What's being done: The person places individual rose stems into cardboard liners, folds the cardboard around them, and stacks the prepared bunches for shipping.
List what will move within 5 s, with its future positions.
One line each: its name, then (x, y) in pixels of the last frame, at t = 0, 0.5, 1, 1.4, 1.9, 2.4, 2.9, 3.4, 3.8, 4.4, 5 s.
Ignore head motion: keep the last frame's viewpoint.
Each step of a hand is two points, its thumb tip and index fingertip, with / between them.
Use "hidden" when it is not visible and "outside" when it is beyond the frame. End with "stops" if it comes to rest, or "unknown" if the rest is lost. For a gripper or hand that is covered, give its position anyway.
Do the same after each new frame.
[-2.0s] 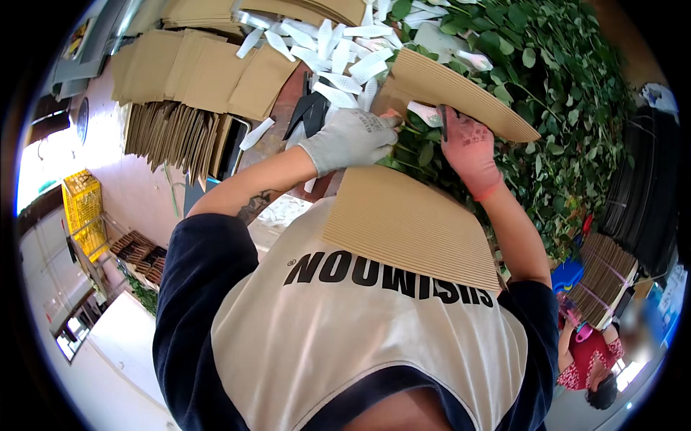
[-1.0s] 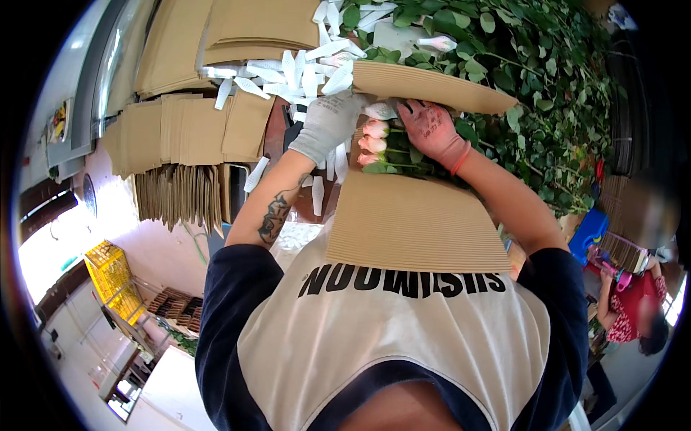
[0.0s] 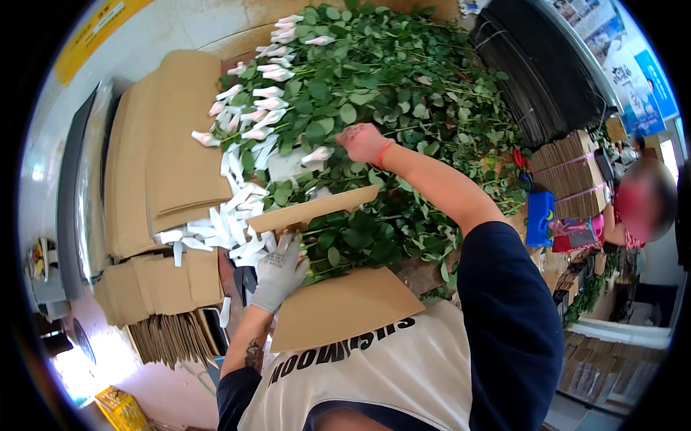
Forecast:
pink rose stem: (338, 150) (576, 66) (348, 227) (312, 223) (307, 217) (307, 217) (308, 220) (298, 222) stops
white mesh bud sleeve: (316, 156) (613, 34) (317, 239) (292, 229) (290, 221) (291, 222) (291, 223) (279, 225) hidden hidden hidden
left hand: (304, 258)/(295, 234) (308, 263)/(299, 235) (313, 262)/(306, 242) (316, 264)/(307, 242) (317, 265)/(308, 243) (313, 265)/(308, 244) (276, 234)/(279, 224) (257, 236)/(258, 230) (300, 265)/(293, 252) (314, 270)/(307, 251) (314, 275)/(311, 262)
right hand: (348, 143)/(345, 140) (587, 58)/(590, 48) (377, 226)/(355, 221) (332, 227)/(318, 219) (321, 221)/(312, 215) (319, 224)/(314, 215) (322, 223)/(307, 213) (315, 225)/(299, 217) (323, 224)/(309, 216) (323, 223)/(313, 215) (324, 231)/(316, 222)

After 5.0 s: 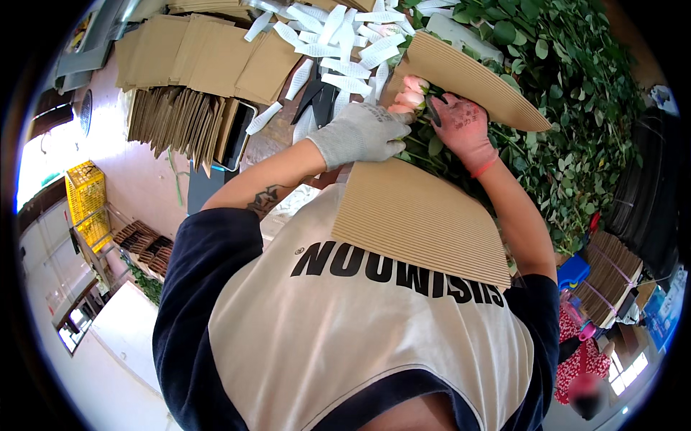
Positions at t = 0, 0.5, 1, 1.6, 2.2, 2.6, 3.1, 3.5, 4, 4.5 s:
left hand: (399, 146)/(402, 132) (397, 101)/(405, 93) (390, 101)/(406, 102) (398, 111)/(406, 108) (395, 120)/(405, 118) (400, 117)/(413, 114) (370, 124)/(382, 121) (378, 136)/(391, 135) (379, 138)/(388, 138) (391, 134)/(396, 130)
right hand: (436, 116)/(436, 102) (436, 116)/(440, 97) (422, 133)/(427, 125) (415, 151)/(420, 137) (414, 162)/(420, 150) (412, 159)/(417, 147) (430, 148)/(431, 137) (424, 145)/(428, 127) (428, 136)/(432, 119) (428, 127)/(433, 109)

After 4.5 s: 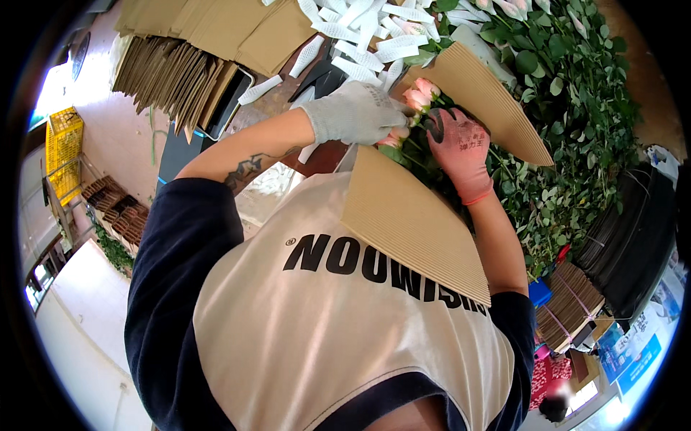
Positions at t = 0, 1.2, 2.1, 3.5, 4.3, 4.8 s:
large corrugated cardboard sheet: hidden outside outside (588, 83) (507, 100) (489, 106)
left hand: (390, 132)/(394, 129) (395, 113)/(399, 108) outside (516, 44)/(510, 16) (379, 134)/(354, 131) (501, 45)/(492, 39)
right hand: (426, 133)/(435, 115) (480, 209)/(497, 171) outside (600, 184)/(618, 162) (409, 171)/(404, 140) (408, 165)/(404, 138)

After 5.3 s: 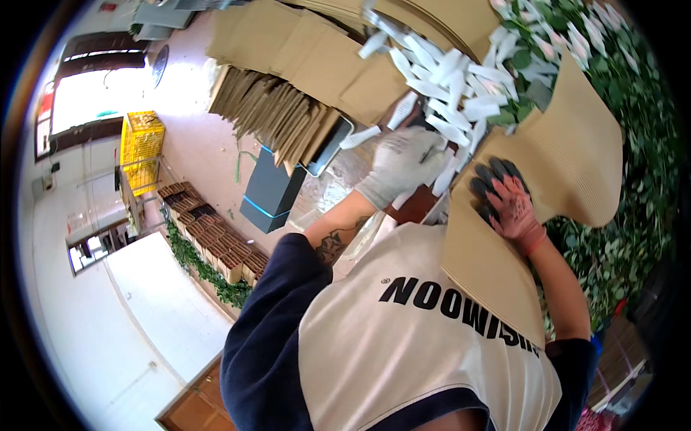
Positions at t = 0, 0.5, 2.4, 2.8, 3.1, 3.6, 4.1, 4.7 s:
curved corrugated cardboard wrapper: (486, 259) (486, 259) (486, 259) (486, 259) (486, 259) (486, 259) (486, 259) (474, 225)
small folded cardboard insert: (369, 92) (371, 87) (529, 184) (510, 194) (501, 183) stops
left hand: (439, 155)/(432, 142) (364, 106)/(356, 66) (466, 184)/(454, 178) (464, 183)/(450, 178) (475, 170)/(457, 162) (482, 153)/(470, 150) (488, 169)/(486, 150) (472, 193)/(500, 183)
right hand: (487, 217)/(483, 192) (487, 217)/(485, 192) (529, 205)/(535, 178) (519, 203)/(514, 194) (508, 189)/(511, 195) (510, 189)/(509, 195) (510, 187)/(517, 198) (501, 267)/(502, 246)

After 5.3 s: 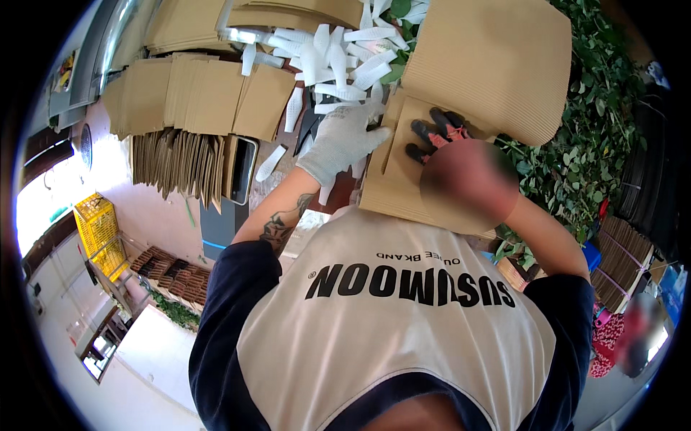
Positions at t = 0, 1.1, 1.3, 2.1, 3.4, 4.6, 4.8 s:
large corrugated cardboard sheet: (475, 92) (467, 96) (468, 93) (475, 85) (513, 106) stops
bunch of roses with white sleeves: hidden (512, 3) outside outside (640, 67) hidden (670, 135)
leafy rose with white sleeve: hidden hidden hidden hidden hidden (513, 5) (589, 45)
left hand: (382, 130)/(377, 112) (487, 82)/(471, 72) (482, 81)/(470, 73) (499, 58)/(493, 53) unknown
right hand: (437, 188)/(422, 157) outside outside outside unknown

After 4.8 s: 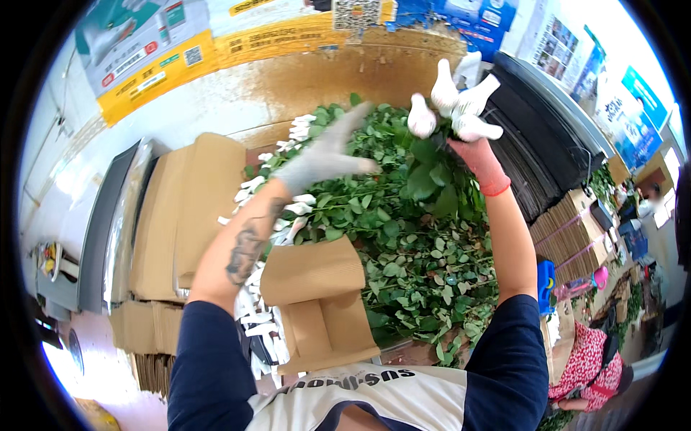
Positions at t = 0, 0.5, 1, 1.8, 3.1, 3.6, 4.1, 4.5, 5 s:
curved corrugated cardboard wrapper: (329, 358) (329, 358) (329, 358) (329, 358) (329, 358) (329, 358) (337, 364) (346, 356) (345, 358)
bunch of roses with white sleeves: (448, 145) (463, 158) (584, 148) hidden (594, 151) (453, 239) (451, 258) (420, 299) (373, 316)
leafy rose with white sleeve: (329, 203) (338, 202) (347, 201) (364, 180) (348, 161) hidden hidden hidden hidden
left hand: (373, 168)/(367, 106) (489, 154)/(477, 122) (322, 216)/(322, 187) (395, 190)/(392, 158) (365, 173)/(365, 157) (200, 244)/(205, 236) (298, 375)/(301, 356) (314, 368)/(313, 363) (316, 373)/(311, 367)
right hand: (439, 134)/(444, 117) (444, 165)/(472, 133) (617, 123)/(614, 113) unknown

